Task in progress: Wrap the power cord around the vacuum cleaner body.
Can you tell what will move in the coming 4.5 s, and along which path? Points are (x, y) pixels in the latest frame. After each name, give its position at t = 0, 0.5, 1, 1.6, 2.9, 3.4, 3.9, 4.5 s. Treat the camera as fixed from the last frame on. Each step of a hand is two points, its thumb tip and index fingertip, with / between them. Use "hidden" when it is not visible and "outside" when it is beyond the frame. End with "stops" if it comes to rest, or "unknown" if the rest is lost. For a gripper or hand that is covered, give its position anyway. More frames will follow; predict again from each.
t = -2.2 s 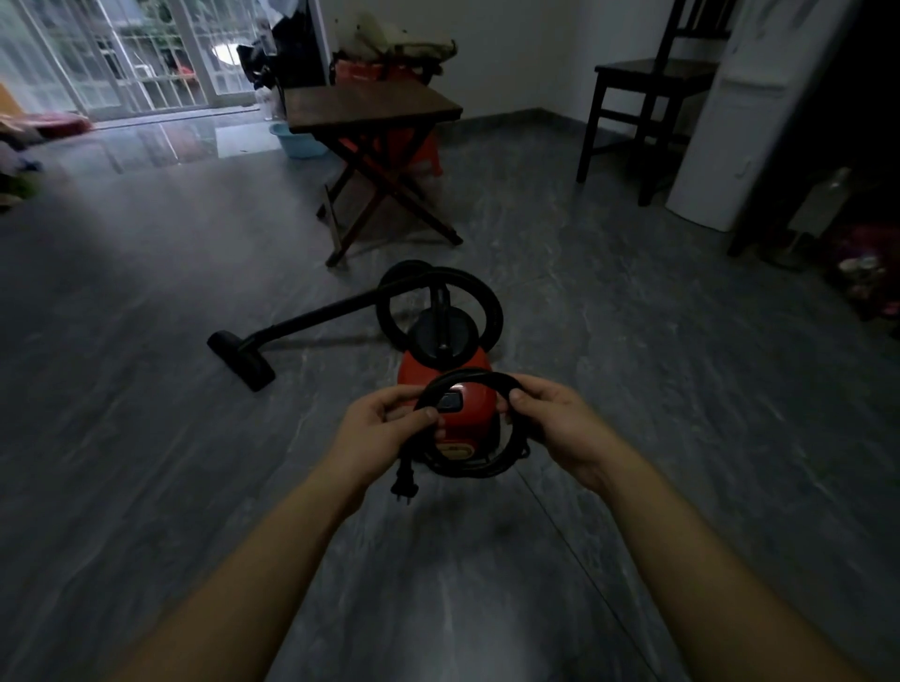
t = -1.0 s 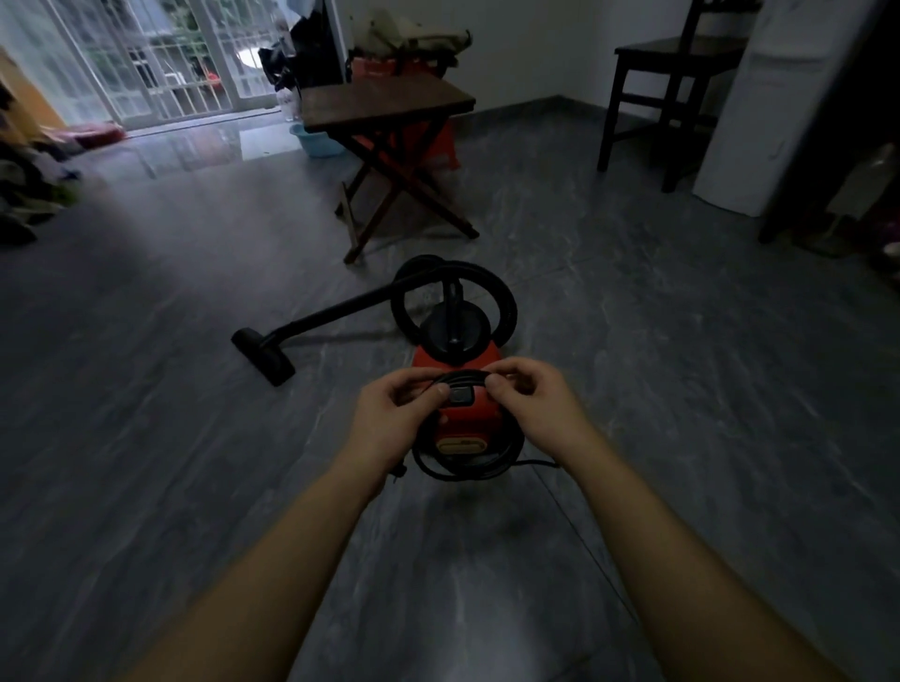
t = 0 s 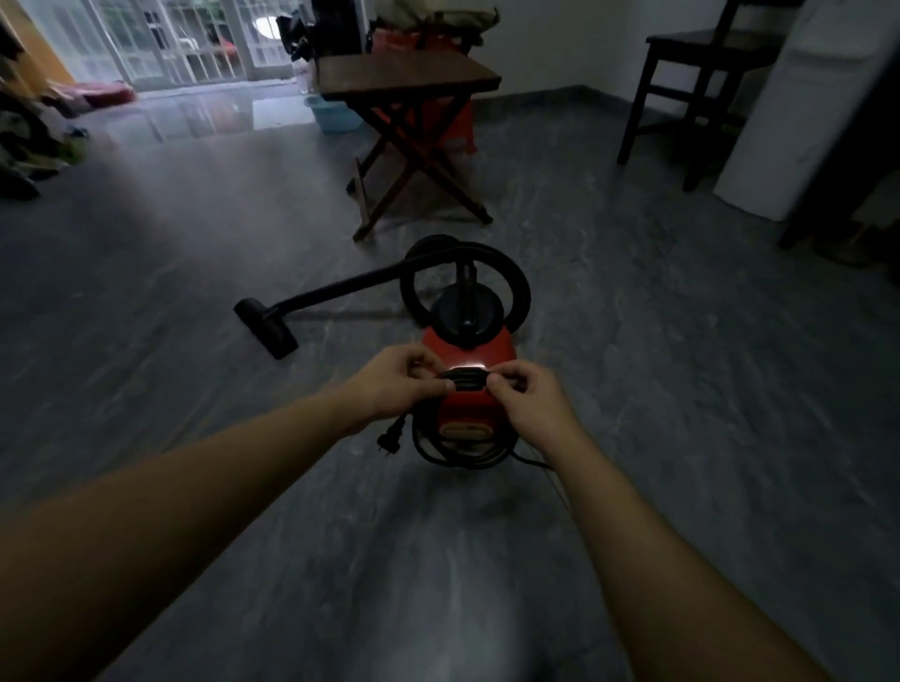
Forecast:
black coiled power cord: (464, 419) (449, 438) (460, 434) (472, 443) (462, 449) stops
left hand: (452, 382)/(446, 375) (429, 416)/(428, 404) (442, 413)/(442, 401) (459, 417)/(461, 408) (442, 429)/(437, 425) (441, 432)/(436, 430) (443, 428)/(435, 432) (446, 426)/(434, 437)
right hand: (490, 373)/(487, 374) (466, 401)/(474, 399) (477, 410)/(481, 408) (492, 411)/(497, 408) (491, 426)/(489, 425) stops

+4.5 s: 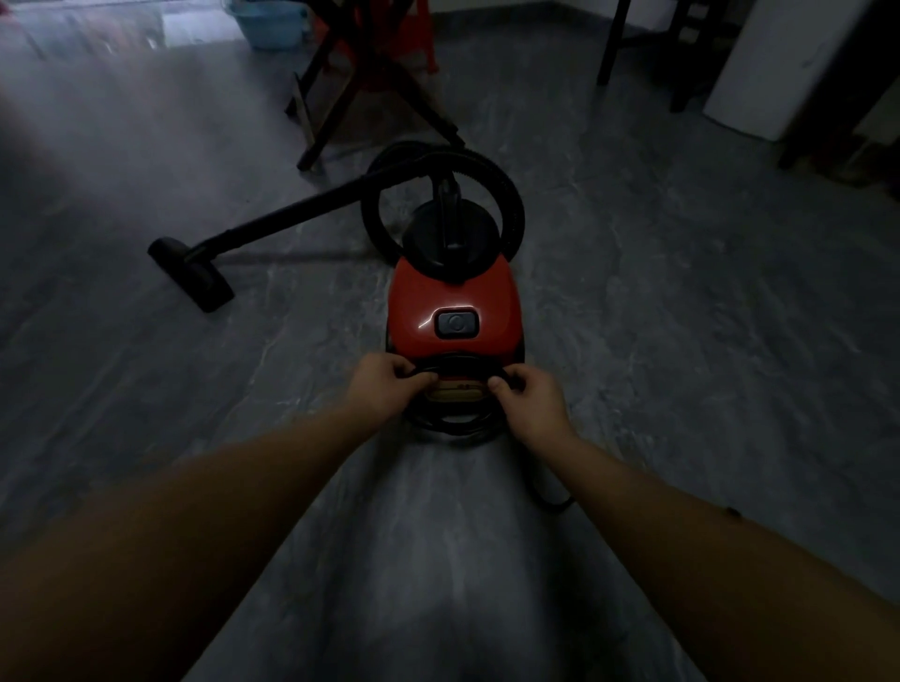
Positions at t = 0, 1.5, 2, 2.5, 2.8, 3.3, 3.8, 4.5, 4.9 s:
right hand: (494, 377)/(493, 377) (499, 373)/(508, 369) (503, 376)/(502, 382) (505, 367)/(503, 359) (504, 367)/(500, 362) (486, 386)/(497, 366) (488, 378)/(496, 375) (476, 371)/(480, 363) (476, 369)/(481, 362)

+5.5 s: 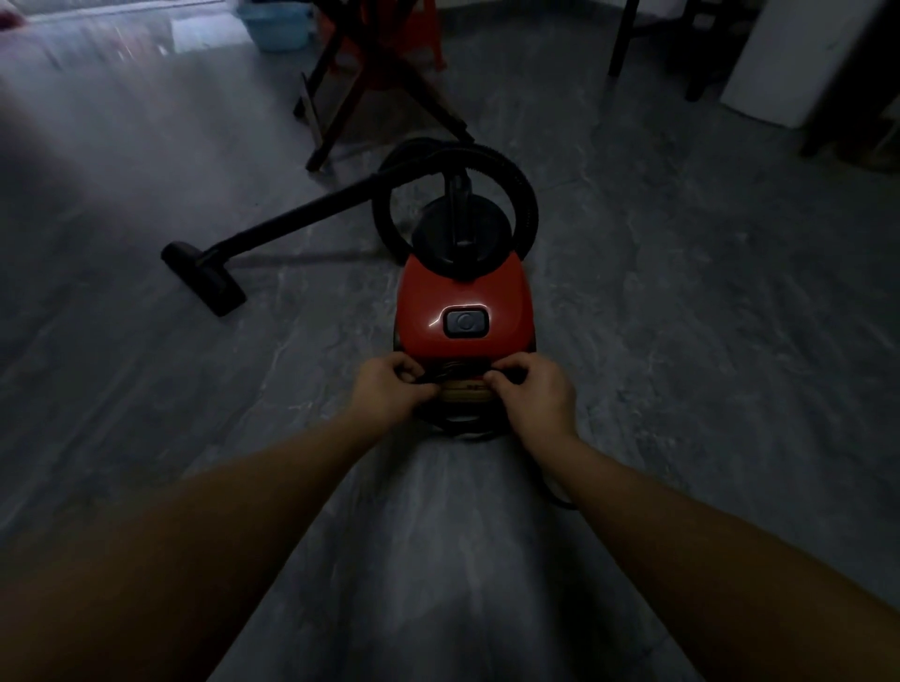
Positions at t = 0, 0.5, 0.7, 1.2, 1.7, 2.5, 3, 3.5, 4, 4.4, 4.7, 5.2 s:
left hand: (430, 392)/(422, 380) (428, 379)/(425, 378) (432, 376)/(422, 376) (429, 378)/(416, 364) (431, 372)/(432, 359) (422, 379)/(427, 362) (412, 367)/(421, 357) (425, 377)/(427, 356) (431, 379)/(438, 360) (432, 372)/(433, 356) stops

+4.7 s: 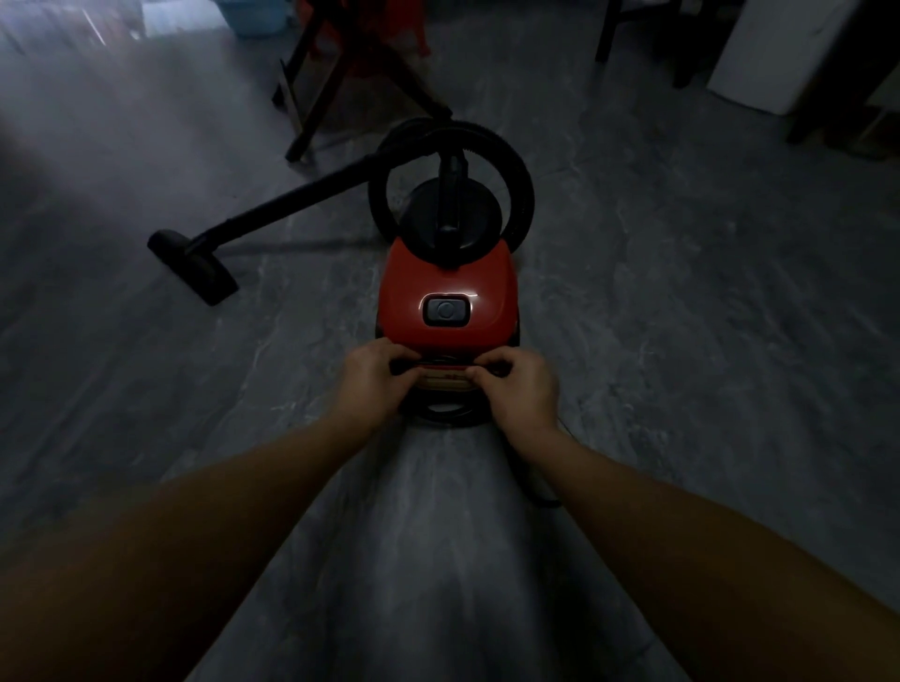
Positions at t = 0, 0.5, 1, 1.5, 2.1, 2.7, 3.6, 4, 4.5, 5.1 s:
left hand: (417, 370)/(415, 356) (422, 373)/(415, 359) (425, 370)/(415, 357) (425, 371)/(417, 359) (426, 377)/(414, 370) (425, 374)/(410, 368) (401, 381)/(403, 371) (400, 380)/(400, 369) (409, 375)/(405, 372) (408, 376)/(406, 374)
right hand: (469, 367)/(475, 362) (471, 367)/(483, 365) (472, 365)/(481, 363) (473, 365)/(480, 366) (476, 371)/(488, 373) (476, 369)/(489, 369) (486, 377)/(492, 373) (487, 371)/(493, 378) (467, 374)/(468, 352) (462, 365)/(464, 354)

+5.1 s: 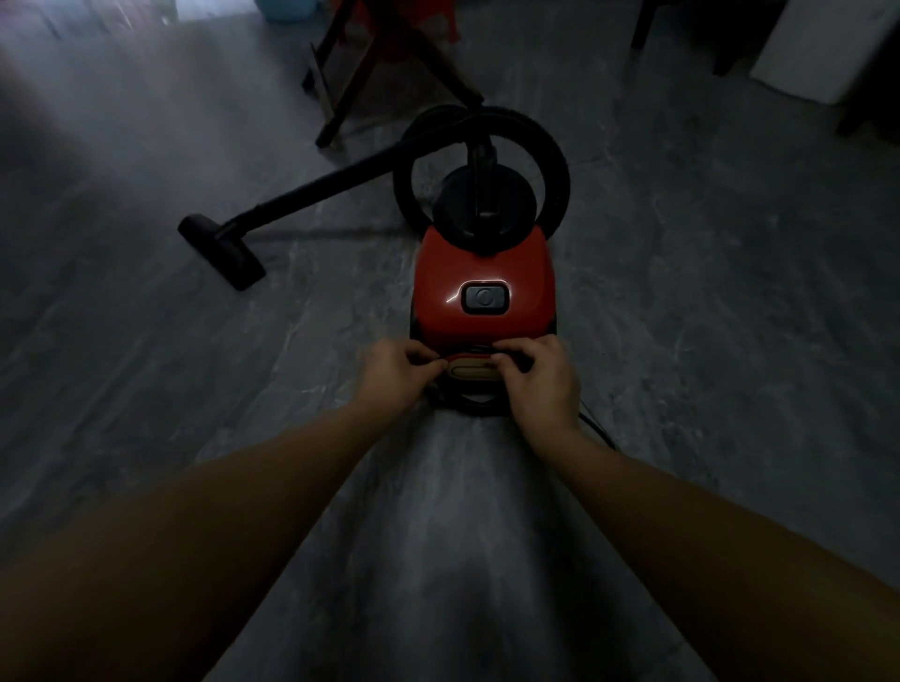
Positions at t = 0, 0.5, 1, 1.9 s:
right hand: (496, 353)/(498, 343) (491, 362)/(494, 339) (494, 355)/(494, 339) (521, 364)/(529, 353)

